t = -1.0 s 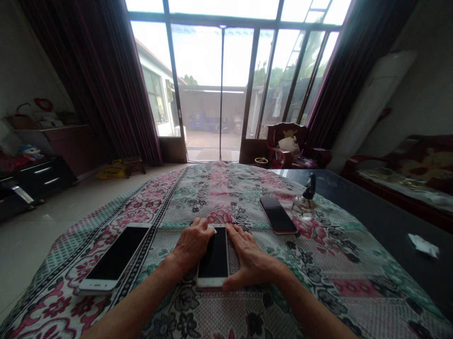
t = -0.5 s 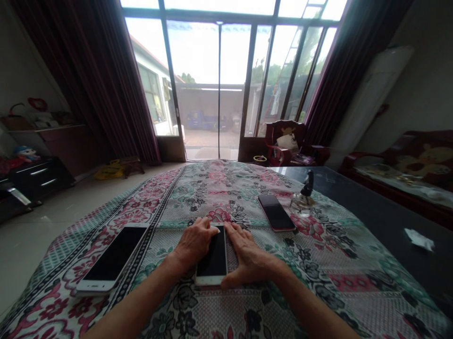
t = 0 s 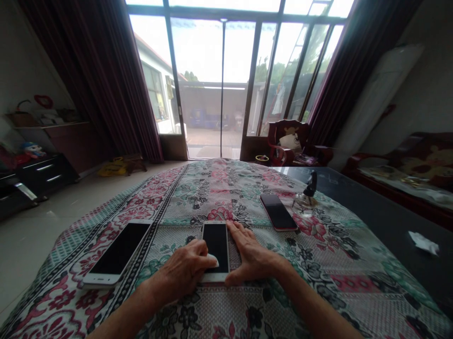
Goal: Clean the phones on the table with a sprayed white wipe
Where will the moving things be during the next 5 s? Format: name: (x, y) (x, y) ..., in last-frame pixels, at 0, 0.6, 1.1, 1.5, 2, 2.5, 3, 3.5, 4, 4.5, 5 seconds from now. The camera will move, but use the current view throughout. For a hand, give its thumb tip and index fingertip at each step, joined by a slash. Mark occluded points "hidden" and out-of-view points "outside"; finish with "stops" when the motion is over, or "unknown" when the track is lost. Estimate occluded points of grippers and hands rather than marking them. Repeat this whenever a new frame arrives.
white wipe: (212, 260) (213, 229) (216, 229) (187, 259) (213, 228) (223, 222) (222, 227) (187, 292) (218, 277) (215, 282) (200, 279)
left hand: (209, 263)/(214, 271) (213, 227)/(215, 233) (216, 230)/(213, 236) (208, 225)/(206, 231) (213, 226)/(210, 232) (223, 221)/(220, 227) (225, 236)/(223, 243) (223, 261)/(219, 268) (221, 270)/(218, 280) (216, 276)/(215, 285) (204, 274)/(202, 284)

